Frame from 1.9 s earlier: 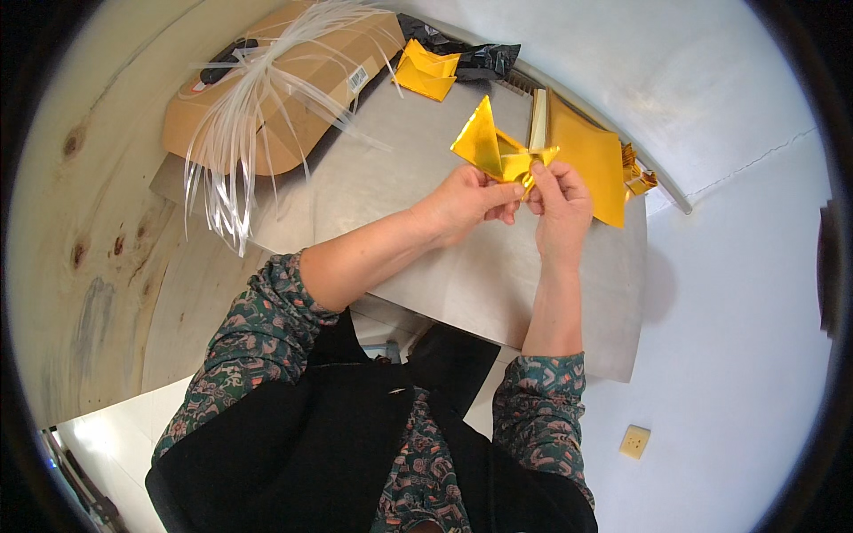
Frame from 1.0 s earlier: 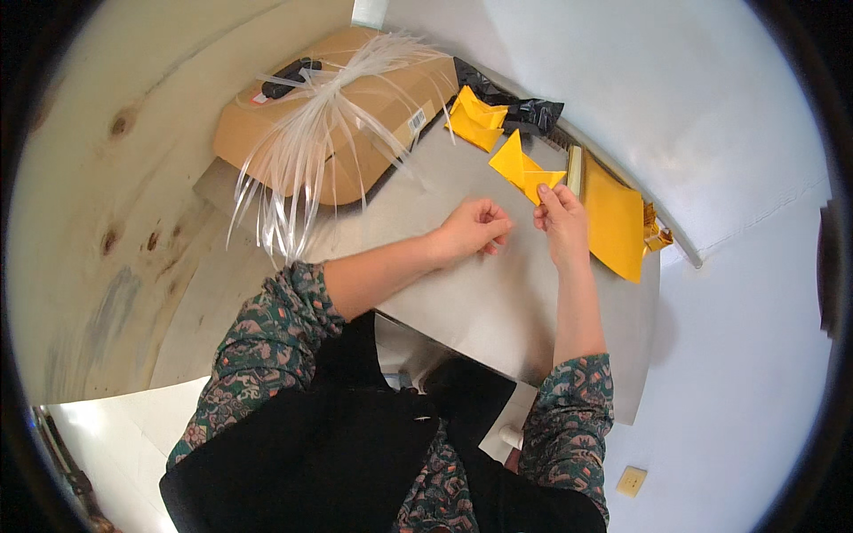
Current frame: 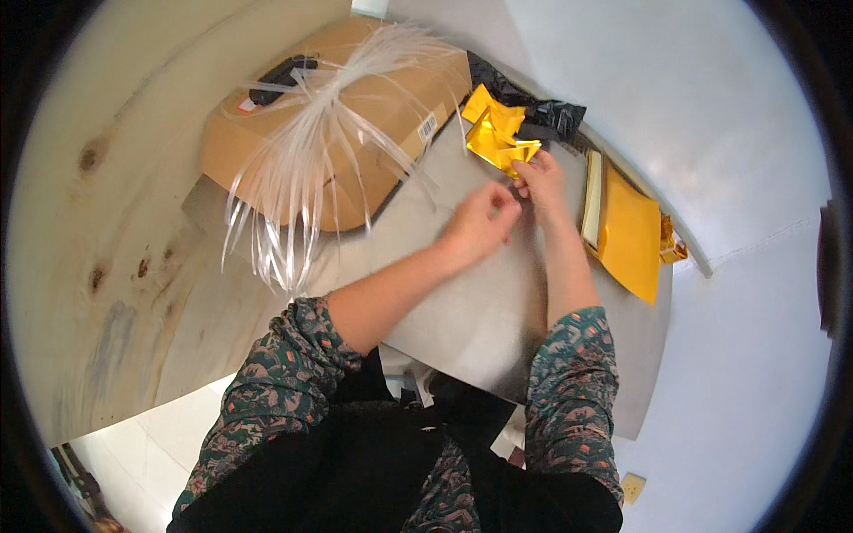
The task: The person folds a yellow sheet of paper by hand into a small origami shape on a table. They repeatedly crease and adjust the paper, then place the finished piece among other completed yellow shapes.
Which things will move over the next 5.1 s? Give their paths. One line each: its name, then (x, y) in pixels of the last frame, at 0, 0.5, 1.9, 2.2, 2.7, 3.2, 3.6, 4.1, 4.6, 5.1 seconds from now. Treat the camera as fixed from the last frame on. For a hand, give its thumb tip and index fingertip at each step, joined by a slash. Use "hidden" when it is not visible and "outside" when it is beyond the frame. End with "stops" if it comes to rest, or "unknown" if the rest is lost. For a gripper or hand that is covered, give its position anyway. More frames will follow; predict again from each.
folded gold paper ingot: (501, 147) (534, 228) (516, 242) (516, 242) (515, 242) (513, 238) (517, 235) (518, 231) (517, 210) (489, 141)
folded gold paper ingot: (494, 152) (532, 233) (514, 250) (514, 249) (512, 250) (510, 247) (514, 245) (515, 242) (538, 224) (552, 202)
left hand: (518, 209)/(507, 205) (502, 218)/(502, 206) (491, 227)/(484, 227) (488, 228)/(483, 228) (487, 226)/(482, 226) (484, 222)/(481, 222) (486, 217)/(480, 218) (486, 217)/(480, 217) (488, 193)/(486, 192) (454, 140)/(459, 144)
right hand: (513, 159)/(521, 156) (544, 243)/(545, 240) (547, 251)/(544, 246) (545, 252)/(543, 246) (542, 252)/(543, 249) (546, 244)/(542, 245) (554, 241)/(547, 244) (556, 239)/(548, 238) (553, 237)/(550, 234) (571, 227)/(569, 226)

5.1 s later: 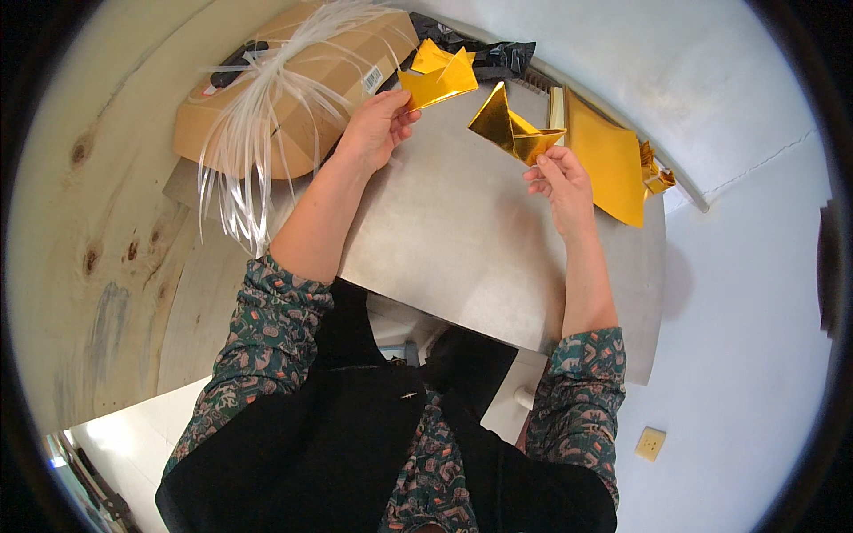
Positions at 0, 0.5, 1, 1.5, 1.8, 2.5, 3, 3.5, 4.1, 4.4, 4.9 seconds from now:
folded gold paper ingot: (439, 83) (477, 111) (483, 143) (464, 146) (463, 142) (448, 142) (447, 139) (412, 110) stops
folded gold paper ingot: (513, 132) (516, 145) (508, 152) (483, 108) (457, 73) (443, 71) (443, 69) (502, 162) (492, 184) (490, 190) (489, 190)
folded gold paper ingot: (433, 56) (433, 56) (433, 56) (433, 56) (433, 56) (434, 66) (435, 73) (487, 169) (486, 195) stops
left hand: (405, 89)/(412, 93) (437, 103)/(442, 108) (460, 142)/(457, 141) (441, 133)/(439, 133) (445, 142)/(433, 142) (425, 150)/(414, 147) (426, 149)/(416, 150) (467, 145)/(452, 125) (462, 166)/(455, 171) (463, 170)/(455, 180) (461, 166)/(451, 178)
right hand: (541, 156)/(538, 156) (537, 159)/(535, 159) (522, 165)/(520, 166) (502, 127)/(501, 130) (471, 89)/(470, 92) (452, 83)/(454, 87) (444, 79)/(457, 83) (510, 178)/(515, 171) (517, 197)/(514, 195) (523, 198)/(520, 195) (526, 201)/(523, 200)

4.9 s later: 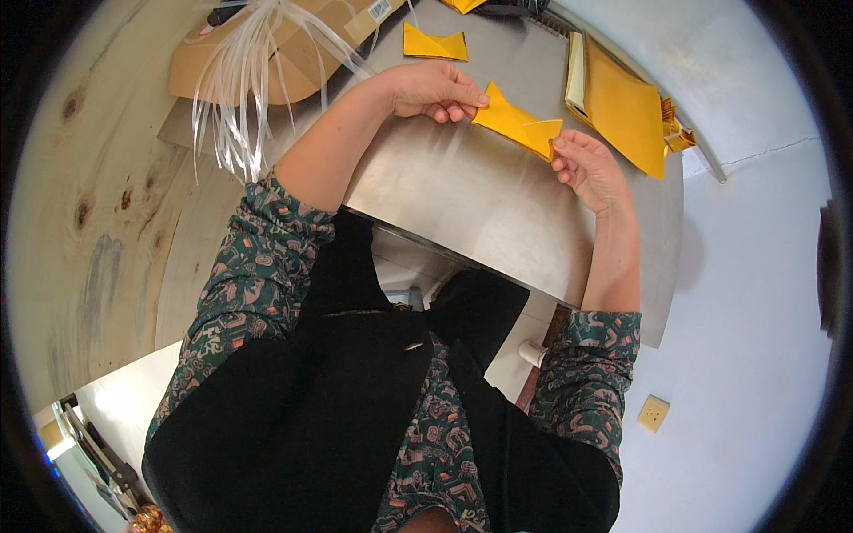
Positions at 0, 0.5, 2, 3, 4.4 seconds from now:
folded gold paper ingot: (517, 125) (518, 124) (525, 103) (510, 110) (527, 103)
folded gold paper ingot: (514, 132) (515, 131) (521, 112) (503, 132) (510, 83)
left hand: (488, 99)/(477, 111) (488, 102)/(476, 112) (495, 66)/(500, 91) (512, 97)/(494, 73) (524, 77)/(517, 110)
right hand: (557, 139)/(553, 139) (558, 137)/(556, 139) (558, 127)/(557, 126) (517, 146)/(531, 127) (517, 131)/(523, 131)

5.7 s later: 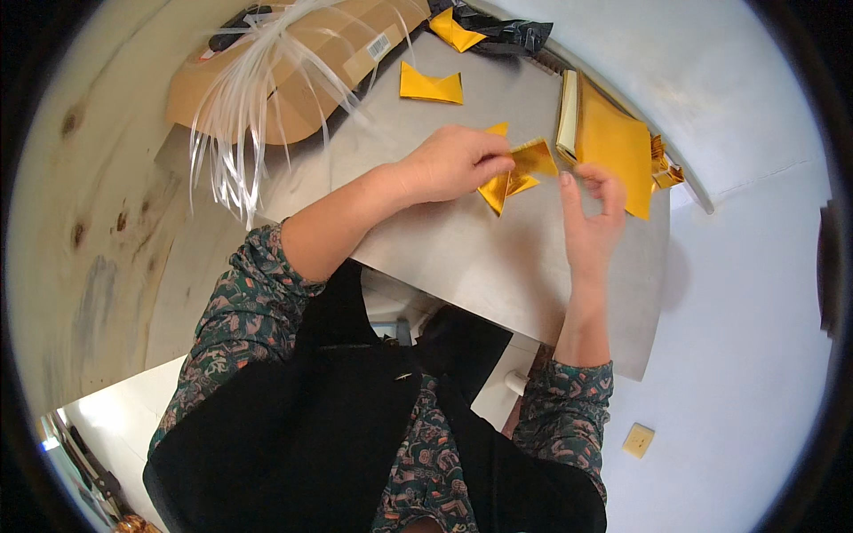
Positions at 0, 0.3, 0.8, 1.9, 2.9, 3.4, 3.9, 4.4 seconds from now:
folded gold paper ingot: (529, 160) (527, 193) (551, 194) (554, 193) (550, 221) (542, 229) stops
left hand: (513, 172)/(501, 171) (522, 196)/(519, 192) (526, 192)/(552, 179) (532, 180)/(535, 176) (543, 205)/(523, 204) (542, 206)/(515, 218) (534, 201)/(518, 201) (539, 203)/(517, 204)
right hand: (553, 174)/(561, 167) (548, 187)/(552, 172) (586, 197)/(591, 189) (584, 201)/(592, 193) (552, 209)/(554, 204) (549, 215)/(550, 211) stops

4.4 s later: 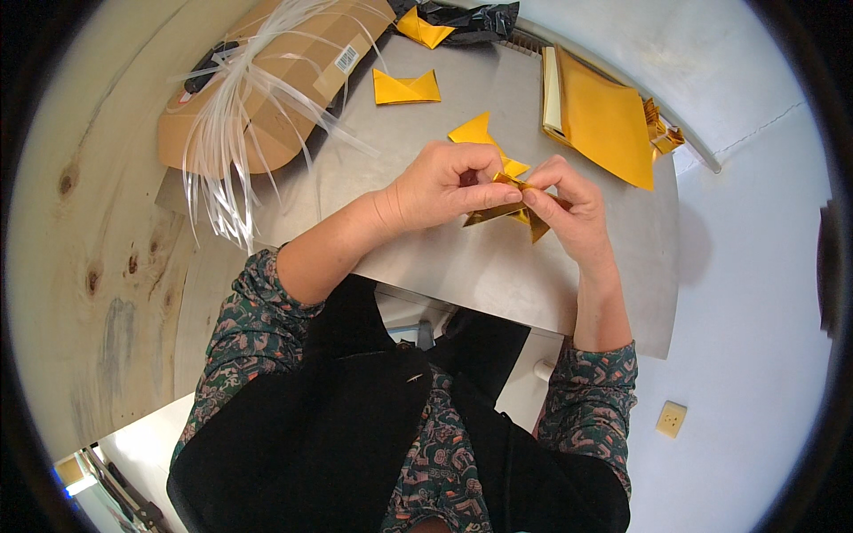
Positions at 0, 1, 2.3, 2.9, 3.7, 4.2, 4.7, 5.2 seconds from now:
folded gold paper ingot: (513, 207) (505, 206) (511, 137) (465, 152) (477, 153) (473, 44) (418, 25) (427, 22)
folded gold paper ingot: (482, 141) (482, 141) (482, 141) (485, 174) (485, 163) (477, 55) (421, 33) (427, 30)
left hand: (506, 186)/(485, 191) (507, 176)/(481, 187) (494, 128)/(491, 132) (474, 145)/(465, 117) (471, 155)/(465, 137) (454, 119)/(442, 110) (463, 133)/(455, 123) (465, 140)/(459, 132)
right hand: (522, 198)/(522, 192) (540, 177)/(538, 183) (520, 145)/(518, 123) (494, 158)/(499, 143) (520, 175)/(541, 153) (520, 85)/(522, 84) (445, 44)/(451, 49) (461, 43)/(471, 32)

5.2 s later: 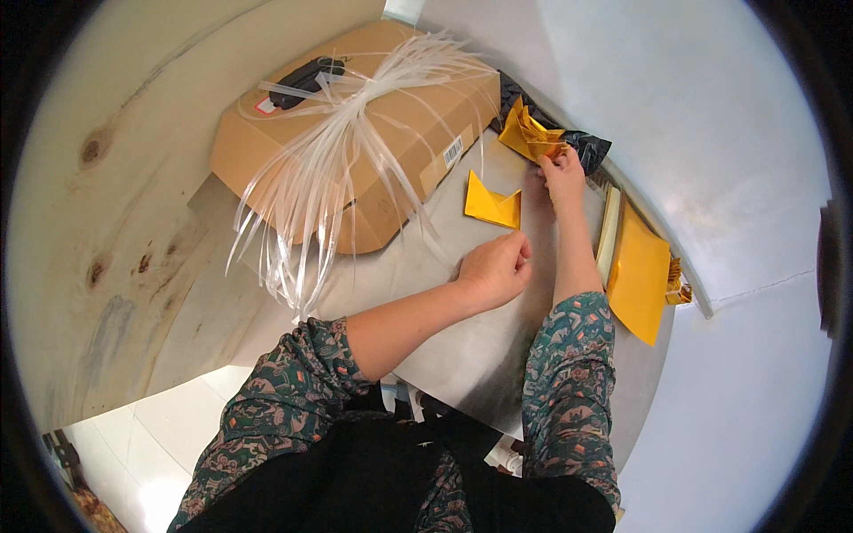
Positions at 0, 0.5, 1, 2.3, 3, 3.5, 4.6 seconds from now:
folded gold paper ingot: (493, 204) (493, 204) (476, 185) (522, 143) (532, 150) stops
folded gold paper ingot: (532, 136) (519, 156) stops
folded gold paper ingot: (526, 143) (514, 164) stops
gold paper sheet with pale back: (640, 272) (640, 272) (640, 272) (640, 272) (640, 272) (634, 263) (519, 361)
left hand: (524, 266)/(520, 255) (515, 243)/(504, 222) (516, 235)/(504, 217) (510, 243)/(507, 223) (504, 231)/(505, 213) (495, 221)/(495, 207) (444, 409)/(500, 380)
right hand: (539, 154)/(550, 145) (540, 178)/(547, 172) (512, 189)/(519, 182) (539, 159)/(547, 146) (607, 286)/(634, 262) (602, 295)/(611, 286) (583, 377)/(585, 367)

